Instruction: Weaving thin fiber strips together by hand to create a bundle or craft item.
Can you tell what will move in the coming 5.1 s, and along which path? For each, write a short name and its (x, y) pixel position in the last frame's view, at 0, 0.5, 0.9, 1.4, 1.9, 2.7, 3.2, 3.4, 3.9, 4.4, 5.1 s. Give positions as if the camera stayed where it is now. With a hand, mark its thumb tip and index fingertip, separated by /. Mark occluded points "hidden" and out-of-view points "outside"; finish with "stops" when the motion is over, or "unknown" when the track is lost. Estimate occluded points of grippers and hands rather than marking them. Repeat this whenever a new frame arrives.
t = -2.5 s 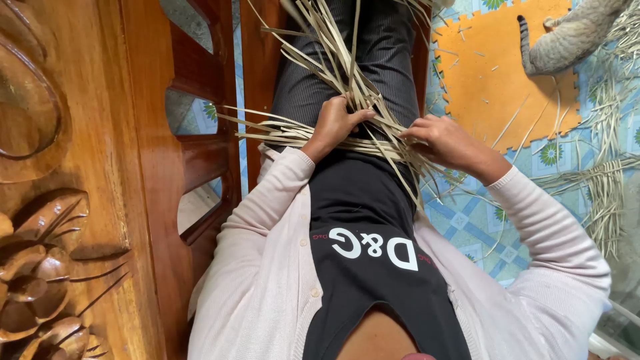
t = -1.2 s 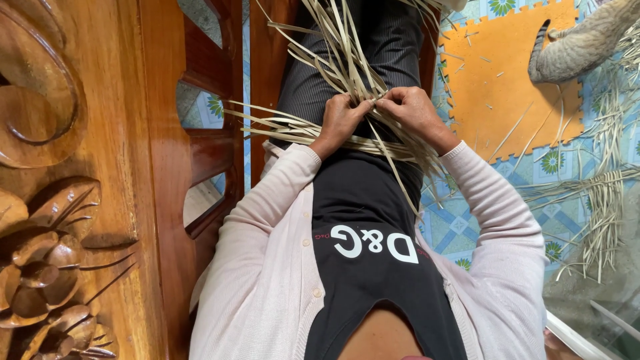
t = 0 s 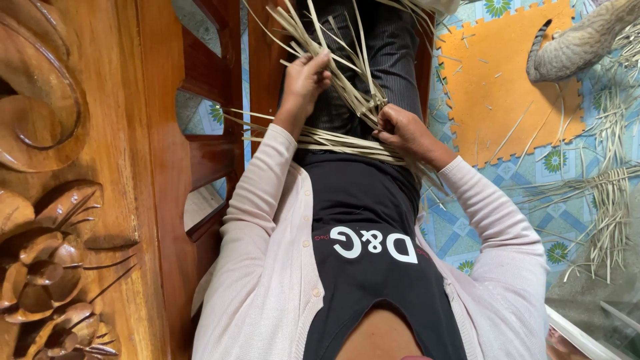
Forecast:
single pale fiber strip: hidden hidden (398, 3) outside (393, 32) (395, 51) (428, 88) (412, 129) (353, 143) (337, 139) hidden
left hand: (325, 55)/(327, 57) (306, 33)/(267, 9) (387, 70)/(392, 64) (388, 71)/(370, 58) (391, 35)/(396, 38) (312, 12)/(316, 12) (371, 50)/(376, 47) (352, 44)/(355, 28) (283, 52)/(231, 22) (331, 153)/(331, 146) (323, 134)/(322, 142)
right hand: (375, 133)/(386, 129) (407, 116)/(423, 113) (410, 47)/(416, 39) (400, 11)/outside (403, 46)/(401, 43) (464, 90)/(464, 90) (502, 89)/(509, 90) (498, 118)/(506, 118) (429, 171)/(429, 165) (437, 93)/(438, 86) (390, 169)/(376, 155)

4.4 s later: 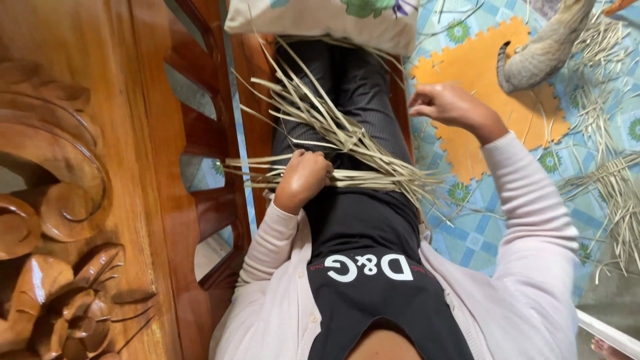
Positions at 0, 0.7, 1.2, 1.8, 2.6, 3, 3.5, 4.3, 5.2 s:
single pale fiber strip: hidden hidden hidden hidden (363, 43) (374, 57) (364, 62) (370, 53) (388, 71)
left hand: (329, 185)/(327, 178) (317, 169)/(318, 177) (288, 159)/(268, 136) (376, 208)/(389, 177) (384, 207)/(392, 180) (381, 140)/(388, 120) (342, 100)/(322, 91) (334, 97)/(323, 80) (341, 70)/(341, 75)
right hand: (413, 115)/(413, 107) (384, 191)/(368, 180) (412, 198)/(399, 180) (374, 73)/(370, 58) (358, 47)/(359, 43) (346, 46)/(350, 44) (347, 57)/(348, 51) (364, 51)/(368, 54) (380, 75)/(386, 75)

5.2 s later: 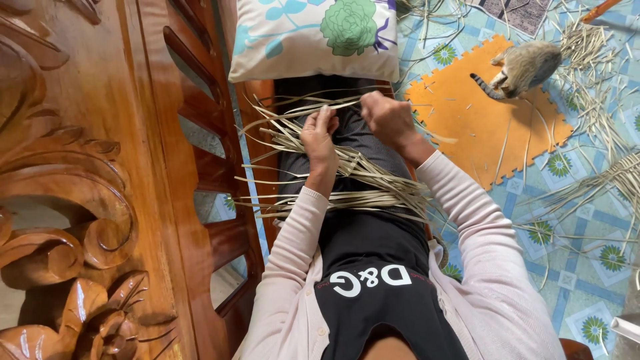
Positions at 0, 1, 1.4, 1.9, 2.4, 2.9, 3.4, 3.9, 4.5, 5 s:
single pale fiber strip: (368, 101) (347, 113) (351, 116) (328, 124) (313, 150) (341, 158) (347, 151) stops
left hand: (325, 106)/(326, 110) (331, 112)/(332, 112) (353, 122)/(352, 112) (313, 123)/(317, 118) (221, 149)/(212, 139) (337, 164)/(330, 163) (322, 164)/(321, 166) (336, 165)/(334, 165) (335, 167)/(336, 165) (340, 163)/(341, 167)
right hand: (361, 106)/(367, 105) (359, 116)/(356, 115) (359, 112)/(358, 119) (349, 126)/(353, 132) (361, 148)/(364, 151) (344, 159)/(344, 155) (353, 148)/(354, 142) (352, 139)/(355, 136) (347, 147)/(352, 143) (348, 148)/(351, 145)

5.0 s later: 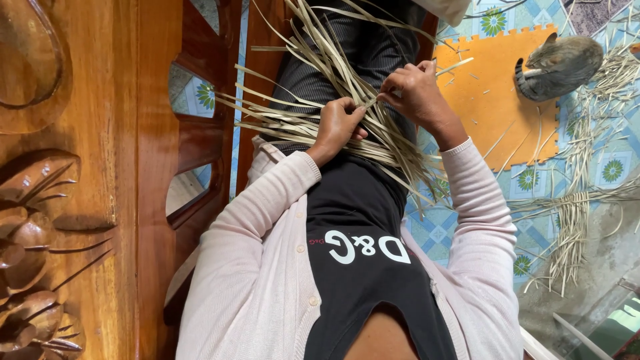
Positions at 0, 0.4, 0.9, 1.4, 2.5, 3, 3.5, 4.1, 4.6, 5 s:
left hand: (365, 111)/(363, 116) (362, 109)/(362, 114) (364, 110)/(364, 111) (368, 109)/(364, 116) (361, 108)/(361, 113) (370, 106)/(370, 107) (368, 107)/(372, 107) (369, 105)/(371, 106) (374, 108)/(369, 82) (373, 109)/(374, 103)
right hand: (379, 98)/(386, 96) (372, 113)/(374, 104) (366, 101)/(371, 101) (375, 81)/(381, 63) (372, 118)/(374, 122) (375, 121)/(375, 123) (379, 109)/(377, 100) (376, 103)/(378, 107) (369, 81)/(369, 84) (374, 93)/(375, 90)

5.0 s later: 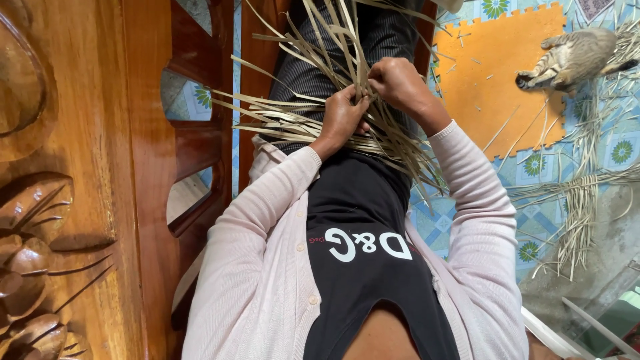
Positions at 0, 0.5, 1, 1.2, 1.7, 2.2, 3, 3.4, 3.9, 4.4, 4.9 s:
single pale fiber strip: hidden (388, 83) (389, 85) (389, 86) (393, 85) (396, 83) (397, 82) (399, 82) (397, 87) (410, 92) (405, 109)
left hand: (370, 99)/(371, 93) (366, 97)/(368, 98) (364, 99)/(356, 85) (370, 98)/(365, 96) (369, 98)/(369, 97) (369, 98)/(374, 98) (371, 101)/(374, 97) (375, 102)/(370, 108) (374, 102)/(375, 101) (380, 104)/(377, 94) (372, 93)/(370, 93)
right hand: (370, 83)/(371, 80) (373, 108)/(375, 106) (374, 115)/(373, 115) (372, 115)/(374, 115) (383, 104)/(380, 94) (379, 106)/(376, 96) (376, 98)/(380, 92) (376, 97)/(373, 89) (385, 94)/(385, 81) (385, 88)/(388, 91) (383, 100)/(384, 104)

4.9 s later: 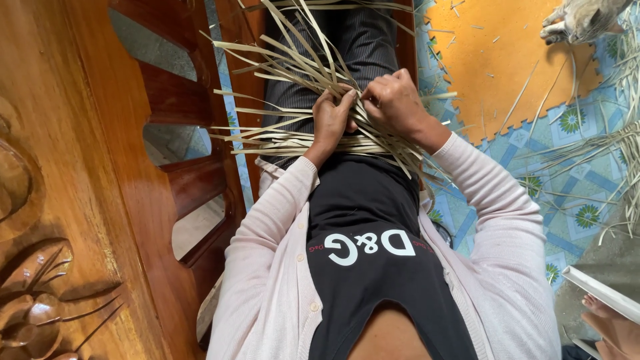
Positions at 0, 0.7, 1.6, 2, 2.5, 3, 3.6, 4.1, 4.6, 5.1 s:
partly woven bundle of fiber strips: (355, 96) (356, 98) (351, 98) (349, 99) (344, 98) stops
left hand: (352, 92)/(352, 92) (358, 90)/(358, 102) (346, 107)/(345, 102) (342, 101)/(343, 101) (338, 102)/(340, 100) (342, 105)/(344, 101) (344, 104)/(345, 99) (341, 103)/(344, 99) (343, 105)/(345, 102) (345, 101)/(350, 102)
right hand: (366, 95)/(368, 99) (391, 120)/(394, 124) (365, 92)/(363, 85) (356, 90)/(358, 85) (353, 97)/(346, 96) (347, 100)/(345, 99) (344, 94)/(343, 92) (342, 96)/(341, 90) (343, 98)/(341, 92) (349, 103)/(348, 97)

